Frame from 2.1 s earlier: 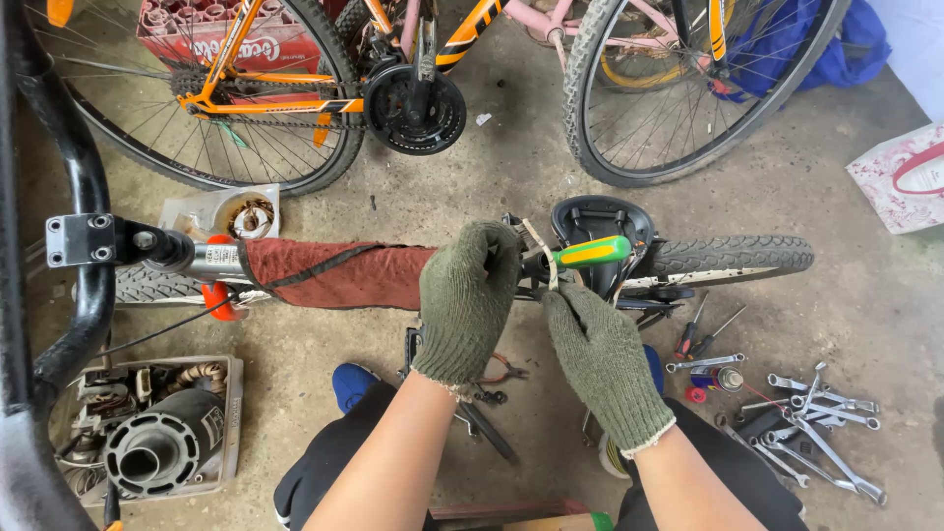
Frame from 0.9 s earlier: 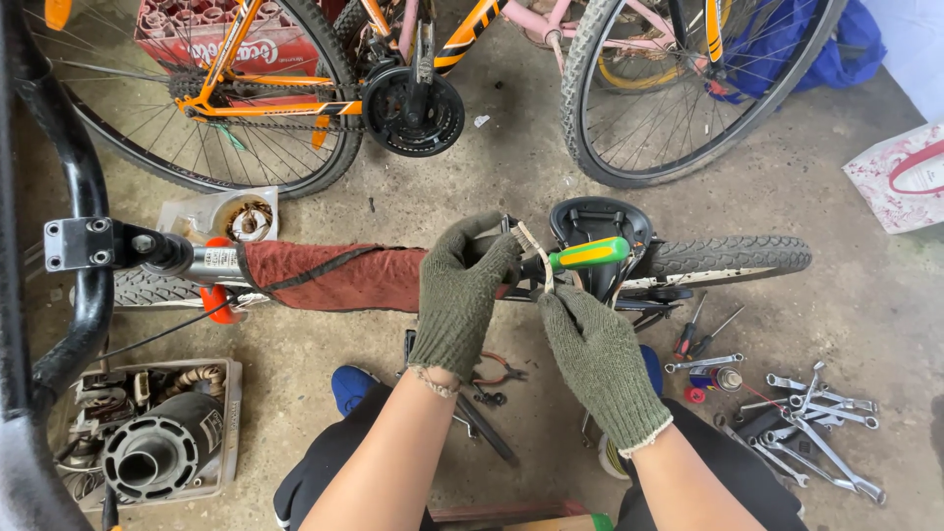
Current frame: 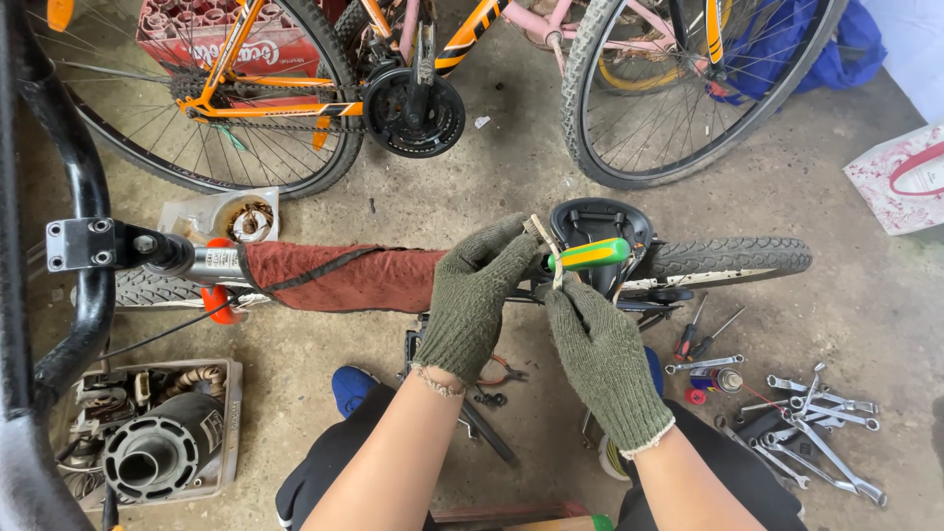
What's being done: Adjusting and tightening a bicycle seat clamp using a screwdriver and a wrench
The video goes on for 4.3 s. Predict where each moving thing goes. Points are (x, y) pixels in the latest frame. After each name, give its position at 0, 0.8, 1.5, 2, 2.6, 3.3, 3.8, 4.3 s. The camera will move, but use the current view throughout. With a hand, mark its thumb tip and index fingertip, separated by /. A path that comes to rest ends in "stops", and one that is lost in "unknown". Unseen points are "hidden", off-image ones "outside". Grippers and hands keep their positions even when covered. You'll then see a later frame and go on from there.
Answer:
white toothbrush: (558, 274) (563, 273) (560, 274) (580, 247) (561, 260) (579, 239) (599, 260) (595, 280)
left hand: (532, 242)/(523, 221) (521, 234)/(519, 224) (501, 233)/(515, 231) (552, 224)/(545, 199) (566, 240)/(578, 216) (588, 255)/(595, 235) (610, 280)/(613, 264) (605, 298)/(604, 289)
right hand: (550, 310)/(556, 282) (550, 320)/(559, 276) (553, 317)/(566, 272) (573, 269)/(583, 259) (604, 296)/(599, 277) (612, 318)/(613, 329) (553, 370)/(576, 335) (549, 406)/(560, 403)

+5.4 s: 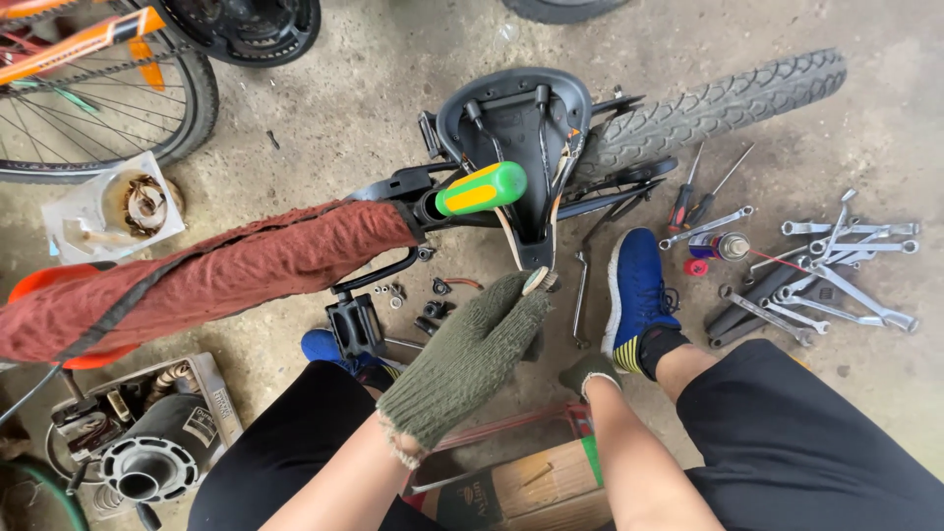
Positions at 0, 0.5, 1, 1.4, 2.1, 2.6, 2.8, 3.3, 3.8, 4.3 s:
white toothbrush: (534, 282) (487, 300) (400, 315) (395, 303) (376, 297) (365, 277) (357, 277) (358, 352) (357, 367) (391, 337)
small metal nut: hidden hidden hidden hidden hidden hidden hidden (378, 264) (389, 259) (413, 242)
left hand: (541, 314)/(554, 290) (496, 328)/(516, 272) (383, 345)/(423, 254) (374, 326)/(419, 260) (379, 317)/(418, 284) (342, 300)/(407, 279) (335, 295)/(403, 283) (324, 300)/(378, 230) (322, 299)/(401, 233) (352, 258)/(394, 212)
right hand: (561, 365)/(578, 357) (525, 369)/(555, 357) (411, 360)/(426, 325) (400, 331)/(422, 306) (398, 339)/(391, 298) (393, 315)/(387, 276) (375, 300)/(378, 264) (374, 290)/(391, 235) (389, 274)/(395, 227) (403, 264)/(407, 222)

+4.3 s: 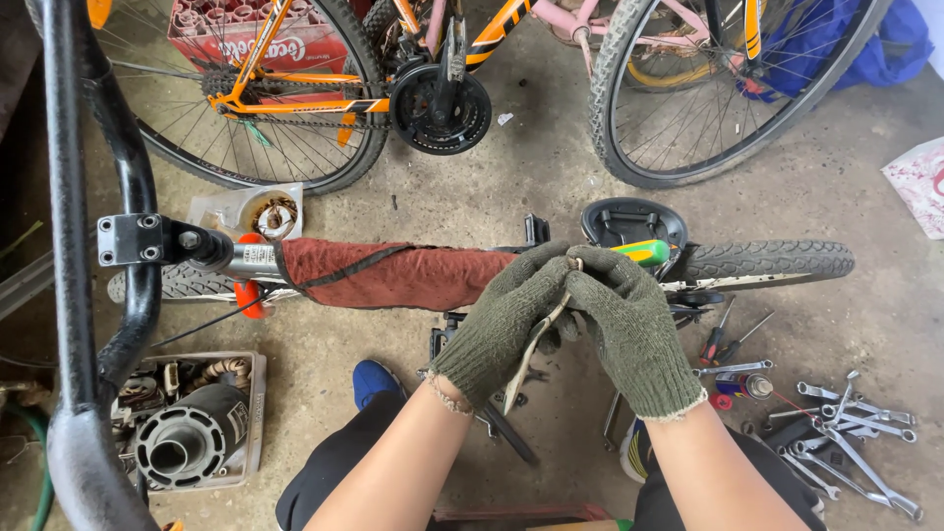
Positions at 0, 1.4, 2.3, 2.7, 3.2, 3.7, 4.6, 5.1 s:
white toothbrush: (540, 329) (570, 296) (551, 317) (564, 314) (556, 260) (557, 261) (573, 326) (572, 321)
left hand: (536, 264)/(565, 244) (571, 282)/(573, 250) (558, 271)/(557, 244) (554, 266)/(554, 243) (555, 257)/(548, 248) (554, 261)/(545, 245) (557, 264)/(543, 241) (556, 256)/(548, 245)
right hand: (569, 276)/(568, 254) (569, 263)/(580, 246) (546, 273)/(560, 248) (558, 280)/(580, 254) (561, 284)/(561, 242) (547, 280)/(562, 238) (572, 278)/(561, 258) (551, 292)/(555, 255)

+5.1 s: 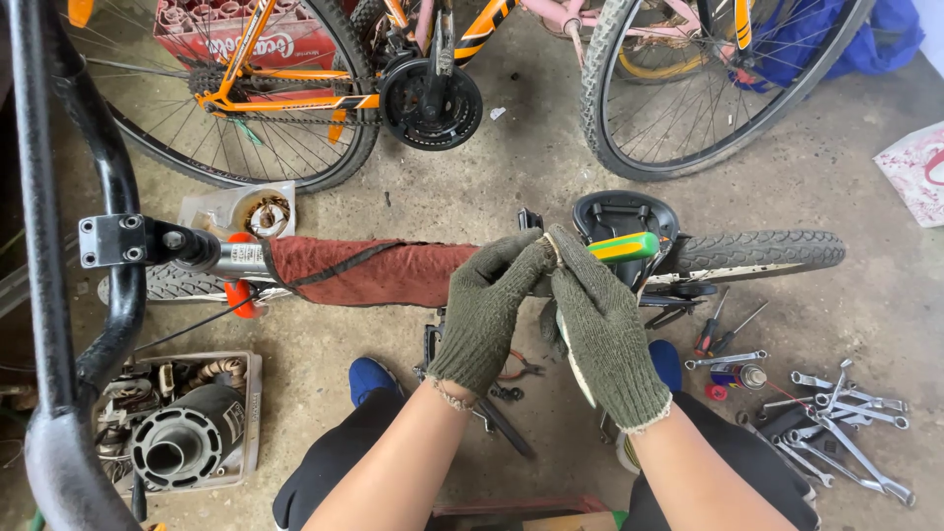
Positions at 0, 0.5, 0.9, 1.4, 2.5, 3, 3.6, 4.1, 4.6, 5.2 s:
white toothbrush: (563, 317) (553, 265) (542, 272) (548, 272) (549, 280) stops
left hand: (547, 252)/(539, 240) (508, 236)/(514, 232) (509, 238)/(515, 236) (512, 236)/(518, 235) (515, 241)/(511, 222) (513, 240)/(501, 215) (530, 254)/(513, 232) (510, 248)/(494, 236) (526, 255)/(506, 248) (519, 250)/(507, 248)
right hand: (542, 289)/(546, 251) (541, 290)/(558, 237) (542, 297)/(534, 252) (546, 297)/(536, 249) (540, 317)/(539, 279) (542, 307)/(545, 248) (547, 303)/(548, 243) (543, 310)/(539, 256) stops

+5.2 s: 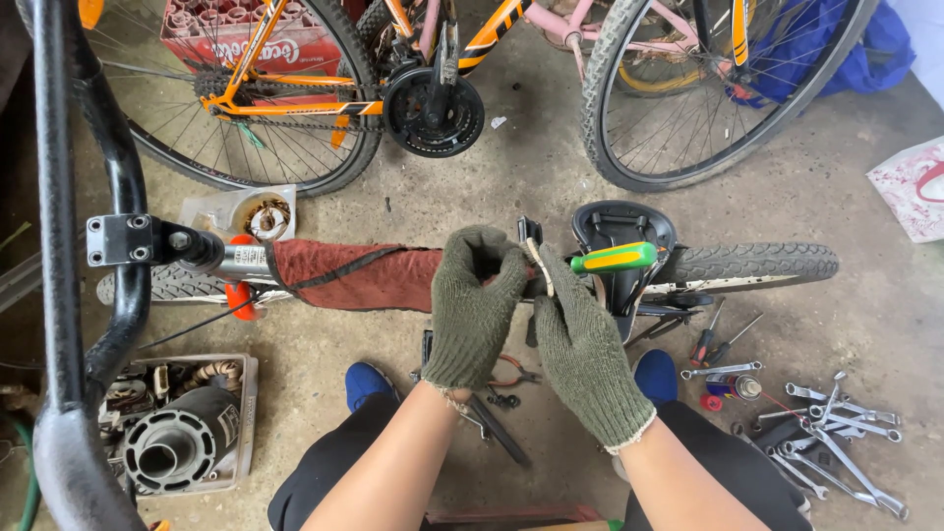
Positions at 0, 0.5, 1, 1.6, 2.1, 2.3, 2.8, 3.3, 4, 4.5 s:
white toothbrush: (549, 286) (556, 281) (549, 285) (554, 280) (554, 277) (552, 276) (553, 276) (552, 311) (556, 315) (560, 314)
left hand: (521, 251)/(509, 249) (533, 254)/(516, 259) (516, 249)/(497, 254) (522, 242)/(497, 252) (532, 250)/(507, 256) (530, 247)/(503, 255) (535, 250)/(505, 256) (523, 246)/(495, 254) (517, 243)/(490, 251) (533, 251)/(507, 256)
right hand: (546, 310)/(539, 254) (553, 303)/(547, 246) (546, 307)/(535, 250) (553, 298)/(544, 242) (531, 280)/(539, 252) (553, 297)/(540, 240) (552, 293)/(545, 242) (554, 297)/(541, 246) (560, 288)/(545, 248) (561, 286)/(544, 243)

